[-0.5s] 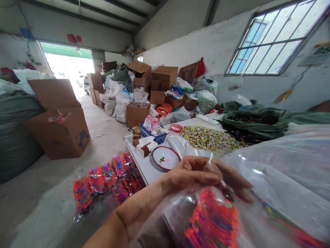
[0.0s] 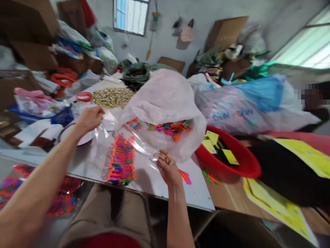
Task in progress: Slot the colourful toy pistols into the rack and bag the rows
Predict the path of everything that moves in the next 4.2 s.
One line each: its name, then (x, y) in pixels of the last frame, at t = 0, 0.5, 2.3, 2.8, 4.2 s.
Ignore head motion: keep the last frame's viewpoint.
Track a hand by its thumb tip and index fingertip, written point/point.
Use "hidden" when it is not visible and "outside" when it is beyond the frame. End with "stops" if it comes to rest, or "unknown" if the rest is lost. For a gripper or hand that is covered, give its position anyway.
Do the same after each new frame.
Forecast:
clear plastic bag: (129, 141) (105, 150) (118, 145) (125, 122) (130, 123)
left hand: (103, 117)/(108, 116) (103, 117)/(107, 104) (99, 137)/(101, 145) (116, 130)/(117, 135) (119, 132)/(121, 133)
right hand: (158, 160)/(159, 153) (152, 189)/(140, 183) (138, 128)/(141, 128) (134, 130)/(135, 136) (140, 137)/(137, 138)

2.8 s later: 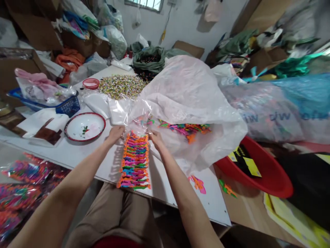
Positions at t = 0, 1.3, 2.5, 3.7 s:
rack filled with colourful toy pistols: (135, 161) (135, 161) (133, 171) (130, 200)
clear plastic bag: (137, 117) (142, 117) (134, 120) (136, 169)
right hand: (147, 127)/(147, 134) (152, 136)/(149, 136) (142, 143)/(139, 143) (148, 198)/(146, 193)

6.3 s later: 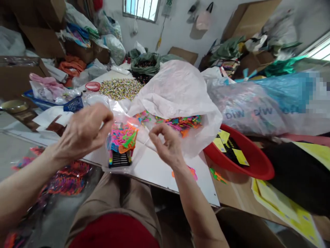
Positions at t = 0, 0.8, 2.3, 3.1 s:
rack filled with colourful toy pistols: (122, 143) (118, 138) stops
clear plastic bag: (123, 138) (117, 131) (117, 134) (117, 134)
left hand: (112, 123)/(112, 124) (125, 159)/(126, 147) (119, 171)/(117, 178) (124, 173)/(128, 168)
right hand: (149, 134)/(150, 138) (129, 142)/(130, 136) (139, 179)/(137, 183) (117, 174)/(112, 171)

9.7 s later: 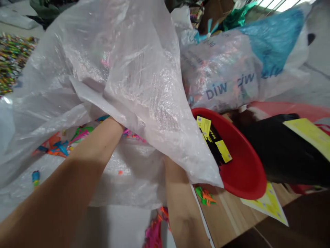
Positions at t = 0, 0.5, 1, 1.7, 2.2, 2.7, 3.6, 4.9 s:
black plastic slotted rack: hidden hidden (225, 166) hidden hidden (295, 229) outside (76, 245)
bunch of loose colourful toy pistols: hidden (126, 146) (98, 157) (93, 154) stops

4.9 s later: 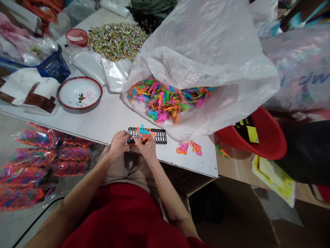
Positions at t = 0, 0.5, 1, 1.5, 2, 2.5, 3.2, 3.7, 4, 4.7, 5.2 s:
black plastic slotted rack: (147, 136) (149, 135) (148, 137) (148, 138) (148, 143) (146, 140) (148, 140) (151, 142) (149, 143) (150, 134) (151, 134)
orange and light blue toy pistol: (145, 133) (138, 136) (131, 134) (130, 135) hidden hidden (131, 127) (137, 119) (135, 120) (131, 112) (132, 114)
green and blue toy pistol: hidden hidden hidden hidden (143, 127) (139, 116) (137, 123) (130, 127) (131, 127) (129, 122) (130, 122)
pink toy pistol: hidden hidden hidden hidden hidden (165, 130) (165, 130) (165, 130) (165, 133) (142, 130) (138, 132)
left hand: (132, 142)/(132, 137) (127, 144)/(131, 136) (126, 143)/(131, 137) (134, 126)/(125, 111) (130, 127)/(131, 120) (127, 127)/(129, 120) (125, 127)/(130, 116) (128, 130)/(138, 119) (126, 132)/(135, 120) (126, 126)/(131, 114) (137, 122)/(132, 115)
right hand: (135, 138)/(138, 141) (130, 141)/(130, 141) (128, 141)/(128, 139) (156, 115)/(154, 109) (150, 122)/(148, 119) (136, 125)/(139, 125) (132, 125)/(130, 124) (129, 125)/(129, 124) (159, 126)/(154, 123) (127, 136)/(126, 135) (126, 136)/(126, 134)

